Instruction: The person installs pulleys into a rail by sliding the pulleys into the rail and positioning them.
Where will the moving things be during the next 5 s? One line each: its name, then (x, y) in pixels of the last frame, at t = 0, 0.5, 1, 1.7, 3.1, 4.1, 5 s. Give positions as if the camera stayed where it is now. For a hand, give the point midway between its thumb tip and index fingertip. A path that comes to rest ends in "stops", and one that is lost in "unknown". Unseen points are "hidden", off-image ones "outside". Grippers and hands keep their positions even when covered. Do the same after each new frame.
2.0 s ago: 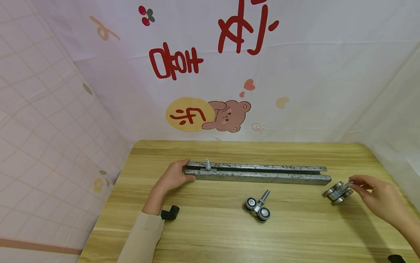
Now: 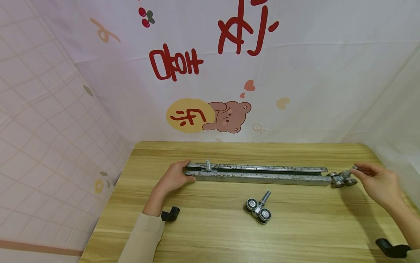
four-wheel metal pulley with bolt: (343, 178) (340, 176) (338, 175) (337, 175) (327, 173) (316, 172) (307, 172)
right hand: (356, 169) (352, 167) (348, 166) (348, 166) (335, 167) (323, 166) (314, 166)

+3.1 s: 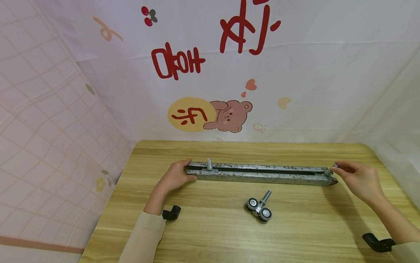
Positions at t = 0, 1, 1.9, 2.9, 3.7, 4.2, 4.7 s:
four-wheel metal pulley with bolt: (327, 173) (317, 172) (308, 172) (298, 171) (290, 171) (285, 171) (280, 170)
right hand: (336, 167) (324, 166) (315, 166) (305, 166) (295, 165) (289, 165) (284, 165)

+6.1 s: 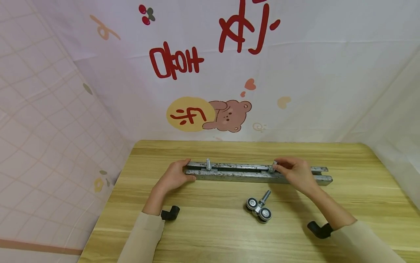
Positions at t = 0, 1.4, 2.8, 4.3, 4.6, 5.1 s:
four-wheel metal pulley with bolt: (272, 169) (262, 169) (255, 168) stops
right hand: (275, 165) (264, 164) (257, 164) (268, 191) (268, 197) (268, 196)

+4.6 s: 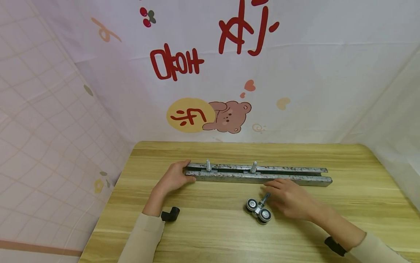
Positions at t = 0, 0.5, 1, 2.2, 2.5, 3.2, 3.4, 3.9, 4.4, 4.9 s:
four-wheel metal pulley with bolt: (259, 208) (259, 208) (258, 210) (252, 211) (252, 211) (251, 212) (251, 212) (253, 209) (260, 209) (269, 206)
right hand: (268, 197) (267, 197) (271, 201) (268, 210) (266, 213) (260, 214) (260, 213) (259, 209) (264, 205) (275, 202)

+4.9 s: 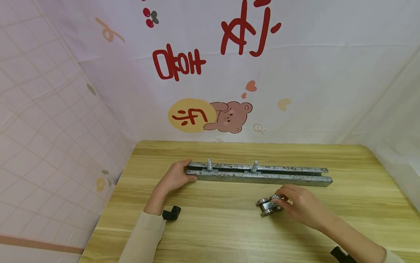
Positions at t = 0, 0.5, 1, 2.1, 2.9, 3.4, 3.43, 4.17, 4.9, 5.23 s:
four-wheel metal pulley with bolt: (270, 205) (276, 204) (281, 202) (295, 198) (304, 196) (312, 195) (313, 195) (321, 195) (332, 195) (336, 193)
right hand: (275, 202) (282, 201) (287, 198) (304, 194) (315, 193) (322, 193) (323, 192) (332, 189) (344, 188) (349, 187)

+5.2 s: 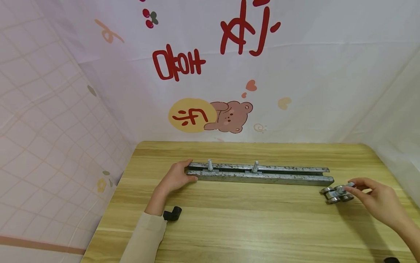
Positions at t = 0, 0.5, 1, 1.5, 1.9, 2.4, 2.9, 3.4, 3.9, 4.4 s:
four-wheel metal pulley with bolt: (337, 193) (344, 189) (348, 185) (348, 181) (345, 178) (343, 177) (340, 177) (337, 176) (333, 175) (329, 174)
right hand: (351, 187) (357, 182) (363, 178) (363, 172) (358, 171) (355, 170) (351, 170) (348, 169) (343, 169) (336, 169)

